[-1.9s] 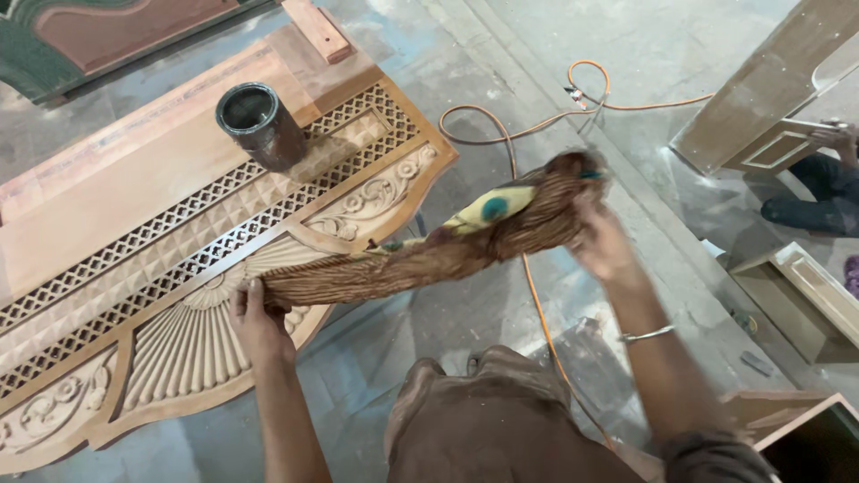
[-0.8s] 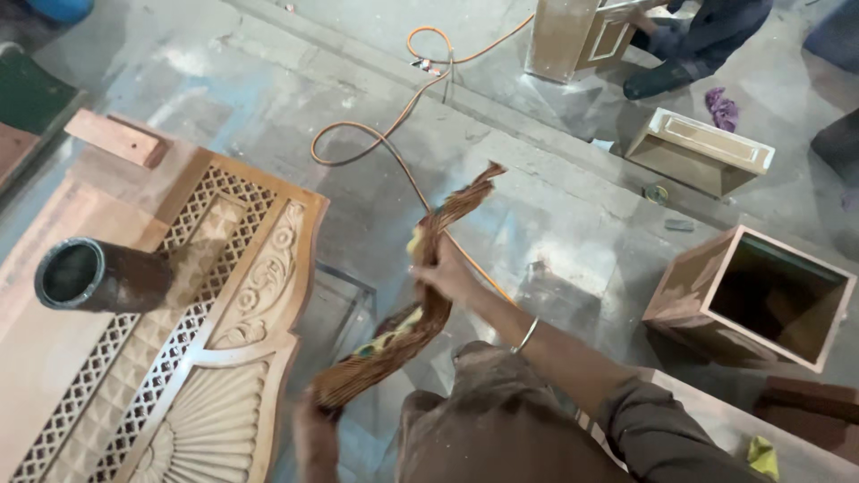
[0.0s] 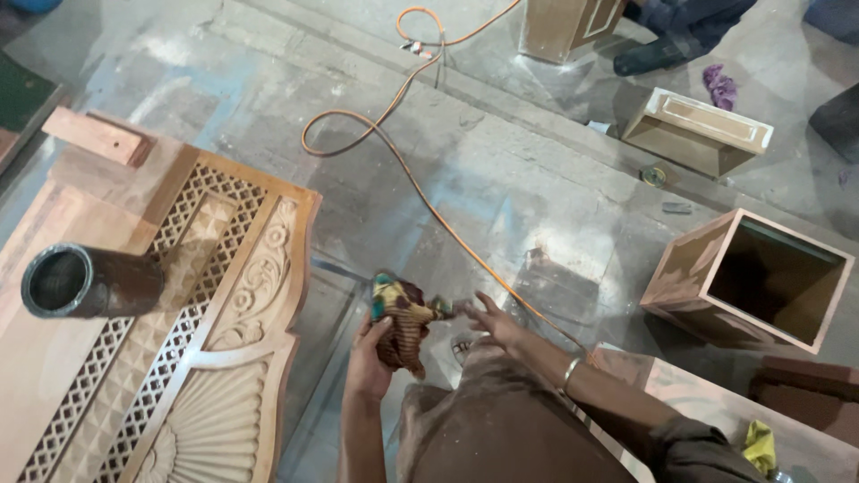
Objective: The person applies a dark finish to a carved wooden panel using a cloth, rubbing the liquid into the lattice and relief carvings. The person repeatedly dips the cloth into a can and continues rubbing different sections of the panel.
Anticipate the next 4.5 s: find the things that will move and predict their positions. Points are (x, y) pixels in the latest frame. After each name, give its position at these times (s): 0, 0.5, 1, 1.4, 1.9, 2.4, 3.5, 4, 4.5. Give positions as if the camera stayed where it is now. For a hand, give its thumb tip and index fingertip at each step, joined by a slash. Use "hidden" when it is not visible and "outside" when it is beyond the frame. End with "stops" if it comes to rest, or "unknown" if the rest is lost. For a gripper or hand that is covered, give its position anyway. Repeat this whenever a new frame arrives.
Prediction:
brown patterned cloth: (401, 322) (398, 349) (404, 358) (410, 359) (406, 365) (409, 357) (359, 362) (364, 422) outside
left hand: (386, 319)/(390, 299) (343, 369)/(353, 358) (382, 345)/(388, 334) (366, 354)/(370, 345) (374, 354)/(373, 341) (397, 354)/(390, 341) (365, 377)/(354, 370) (351, 443)/(326, 443) outside
right hand: (468, 306)/(473, 295) (388, 296)/(379, 314) (419, 334)/(415, 300) (396, 346)/(390, 315) (397, 352)/(395, 341) (414, 336)/(407, 329) (375, 335)/(376, 354) (364, 409)/(356, 407) outside

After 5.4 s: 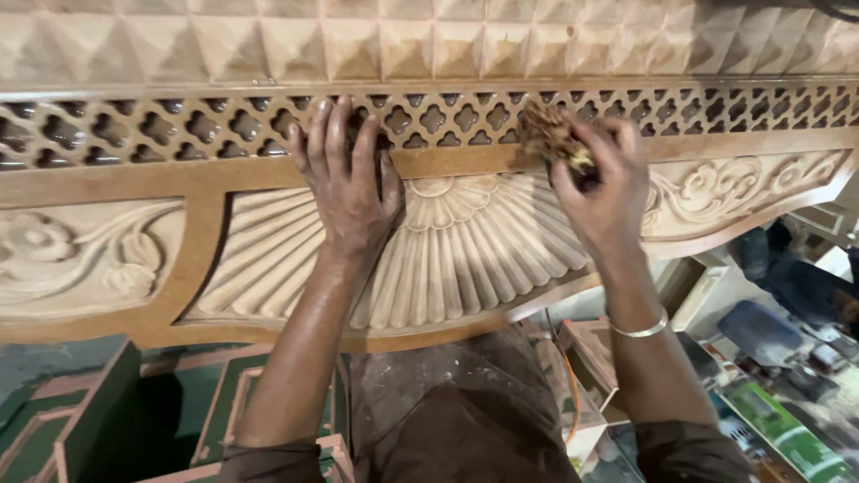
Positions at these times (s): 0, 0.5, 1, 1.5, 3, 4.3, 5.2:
brown patterned cloth: (557, 141) (541, 127) (536, 141) (532, 142) (546, 162) (571, 145) (572, 127)
left hand: (381, 154)/(370, 116) (427, 139)/(422, 101) (447, 146)/(413, 103) (453, 150)/(417, 103) (462, 154)/(437, 107) (460, 152)/(433, 107) (465, 151)/(441, 100)
right hand: (560, 160)/(571, 110) (546, 161)/(542, 126) (525, 140)/(531, 130) (518, 145)/(526, 135) (536, 170)/(539, 148) (563, 136)/(580, 105) (570, 150)/(557, 133)

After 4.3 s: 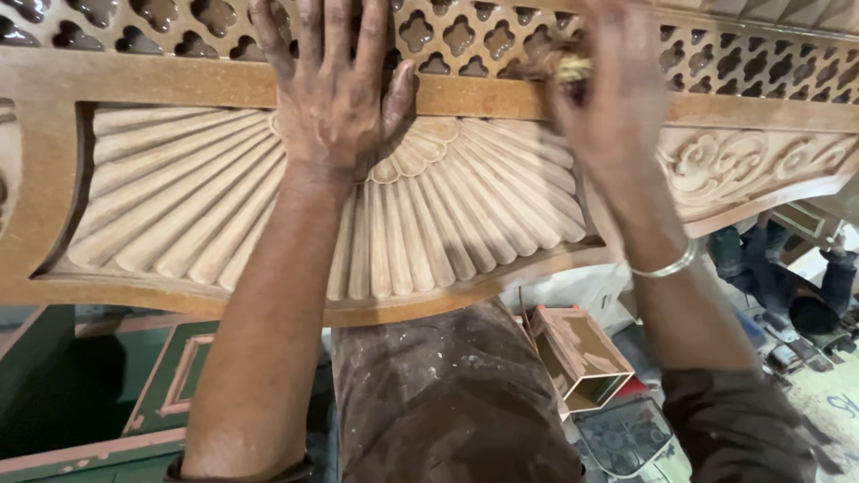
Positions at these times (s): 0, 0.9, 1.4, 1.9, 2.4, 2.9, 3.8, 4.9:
brown patterned cloth: (561, 67) (564, 48) (545, 40) (546, 44) (534, 39) (544, 45) (561, 37) (575, 9)
left hand: (408, 60)/outside (415, 60)/outside (409, 63)/outside (404, 67)/outside (390, 69)/outside (450, 49)/outside (446, 56)/outside (438, 52)/outside
right hand: (552, 53)/(579, 5) (559, 82)/(544, 54) (571, 61)/(555, 42) (540, 74)/(538, 45) (577, 64)/(551, 42) (518, 71)/(521, 36) (546, 54)/(557, 30) (553, 40)/(530, 29)

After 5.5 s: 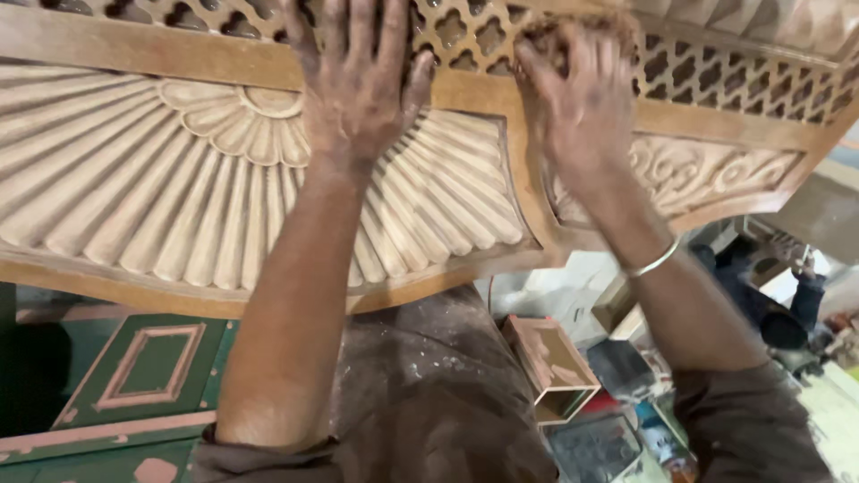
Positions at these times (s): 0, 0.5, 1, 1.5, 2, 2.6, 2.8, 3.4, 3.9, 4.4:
brown patterned cloth: (570, 43) (566, 51) (551, 52) (549, 73) (536, 71) (541, 57) (535, 65) (654, 81) (651, 90) (639, 74)
right hand: (544, 89)/(521, 58) (528, 88)/(525, 61) (528, 77)/(527, 51) (537, 105)/(527, 73) (510, 88)/(535, 56) (488, 81)/(505, 59) (502, 76)/(514, 60) (730, 75)/(725, 51) (671, 105)/(677, 51) (619, 89)/(636, 37)

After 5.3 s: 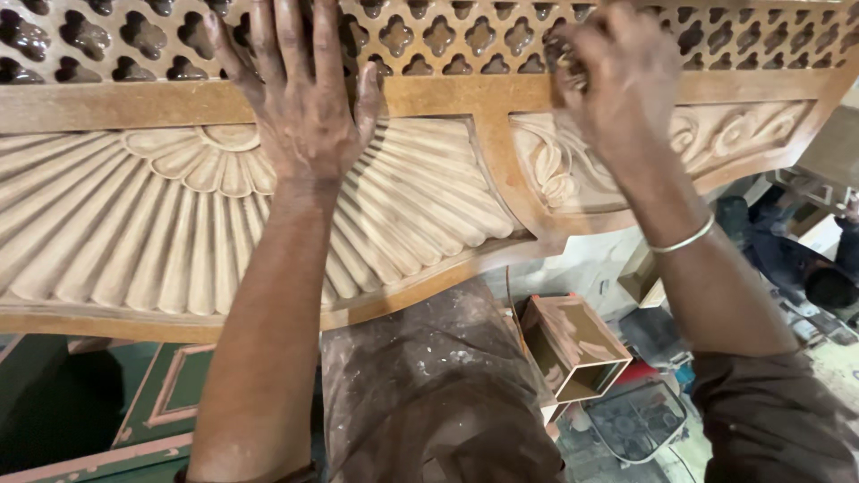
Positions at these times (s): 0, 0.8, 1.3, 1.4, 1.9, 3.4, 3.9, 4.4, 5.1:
brown patterned cloth: (572, 60) (529, 77) (542, 72) (525, 63) (604, 57) (500, 70) (507, 72) (562, 38) (468, 65)
left hand: (369, 60)/outside (374, 60)/outside (375, 60)/outside (374, 59)/outside (376, 59)/outside (377, 62)/outside (376, 58)/outside (340, 63)/(295, 0) (366, 48)/outside
right hand: (561, 63)/(568, 42) (530, 77)/(536, 50) (521, 64)/(530, 43) (524, 65)/(536, 42) (592, 49)/(616, 14) (474, 79)/(501, 36) (472, 72)/(492, 41) (569, 7)/outside (458, 101)/(454, 67)

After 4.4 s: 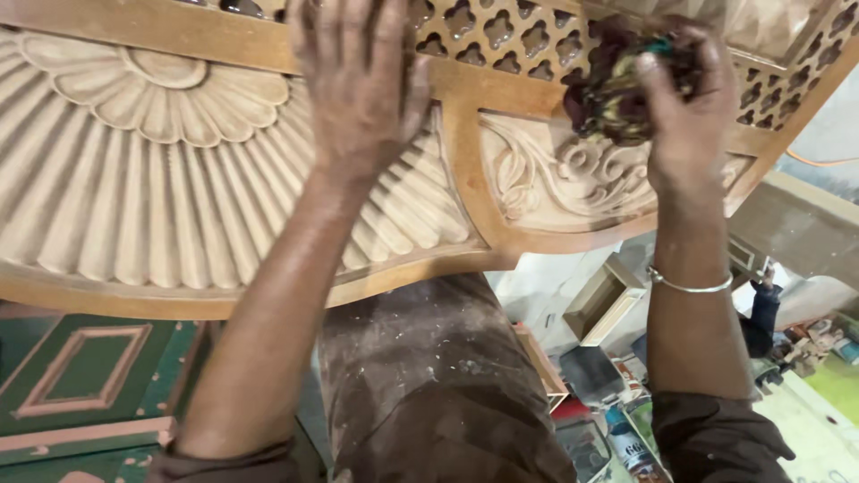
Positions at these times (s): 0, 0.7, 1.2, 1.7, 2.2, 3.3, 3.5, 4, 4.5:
brown patterned cloth: (631, 78) (537, 83) (541, 80) (497, 85) (704, 112) (573, 102) (552, 100) (792, 144) (750, 105)
left hand: (419, 53)/outside (447, 44)/outside (446, 43)/outside (433, 49)/outside (442, 35)/outside (444, 35)/outside (443, 33)/outside (434, 33)/outside (450, 34)/outside
right hand: (648, 52)/(673, 23) (517, 114)/(524, 81) (519, 105)/(522, 84) (501, 111)/(504, 68) (697, 108)/(711, 79) (552, 92)/(554, 71) (557, 86)/(560, 73) (858, 136)/(851, 118) (713, 125)/(778, 66)

